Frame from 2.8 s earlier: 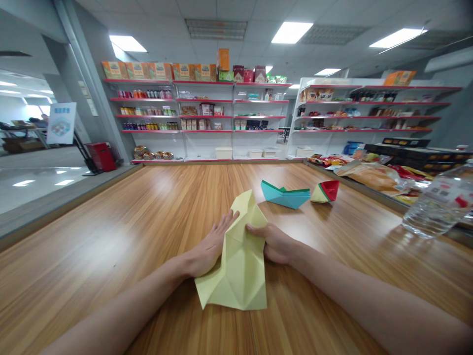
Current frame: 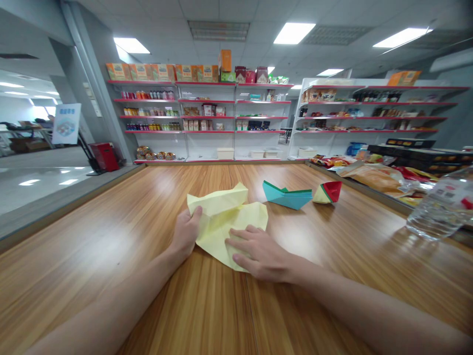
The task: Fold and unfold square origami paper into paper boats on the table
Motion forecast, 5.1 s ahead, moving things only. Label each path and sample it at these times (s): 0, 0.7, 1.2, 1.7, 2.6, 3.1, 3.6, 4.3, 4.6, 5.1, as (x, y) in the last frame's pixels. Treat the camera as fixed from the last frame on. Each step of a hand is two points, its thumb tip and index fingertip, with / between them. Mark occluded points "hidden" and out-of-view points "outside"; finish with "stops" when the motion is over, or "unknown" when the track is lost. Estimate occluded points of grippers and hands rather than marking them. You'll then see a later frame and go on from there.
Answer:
yellow origami paper: (226, 227) (226, 251) (232, 259) (235, 259) (235, 265) (235, 266) (231, 245) (239, 238) (238, 237) (234, 238)
left hand: (204, 207)/(210, 208) (226, 237)/(224, 220) (232, 267)/(234, 224) (226, 266)/(227, 220) (229, 271)/(230, 223) (230, 275)/(232, 226) (221, 242)/(211, 212) (213, 223)/(213, 206) (210, 217)/(209, 202) (208, 216)/(206, 202)
right hand: (235, 257)/(227, 247) (233, 266)/(224, 244) (238, 272)/(231, 236) (246, 267)/(239, 221) (243, 273)/(240, 233) (242, 275)/(241, 236) (243, 240)/(251, 212) (263, 212)/(264, 199) (261, 211)/(261, 199) (262, 209)/(260, 202)

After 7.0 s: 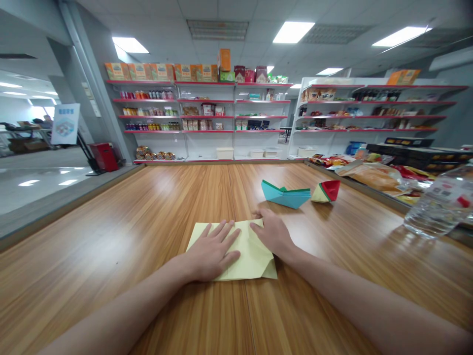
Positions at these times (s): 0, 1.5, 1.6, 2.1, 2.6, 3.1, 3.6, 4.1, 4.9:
yellow origami paper: (236, 248) (233, 241) (232, 242) (234, 243) (234, 231) (233, 229) (234, 244) (232, 228) (236, 229)
left hand: (240, 254)/(242, 231) (235, 247)/(236, 223) (233, 247)/(233, 222) (231, 252)/(233, 225) unknown
right hand: (254, 222)/(253, 212) (239, 239)/(235, 223) (238, 239)/(236, 225) (247, 228)/(255, 232) (245, 223)/(240, 222) (247, 223)/(239, 222) (247, 230)/(241, 225) (252, 217)/(247, 207) (245, 230)/(239, 222)

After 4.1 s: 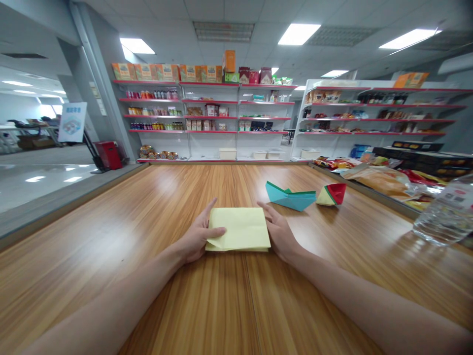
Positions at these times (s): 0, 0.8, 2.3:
yellow origami paper: (238, 229) (242, 230) (229, 260)
left hand: (227, 230)/(220, 202) (233, 238)/(230, 248) (237, 237)/(235, 234)
right hand: (259, 218)/(253, 208) (251, 231)/(245, 223) (245, 244)/(247, 246)

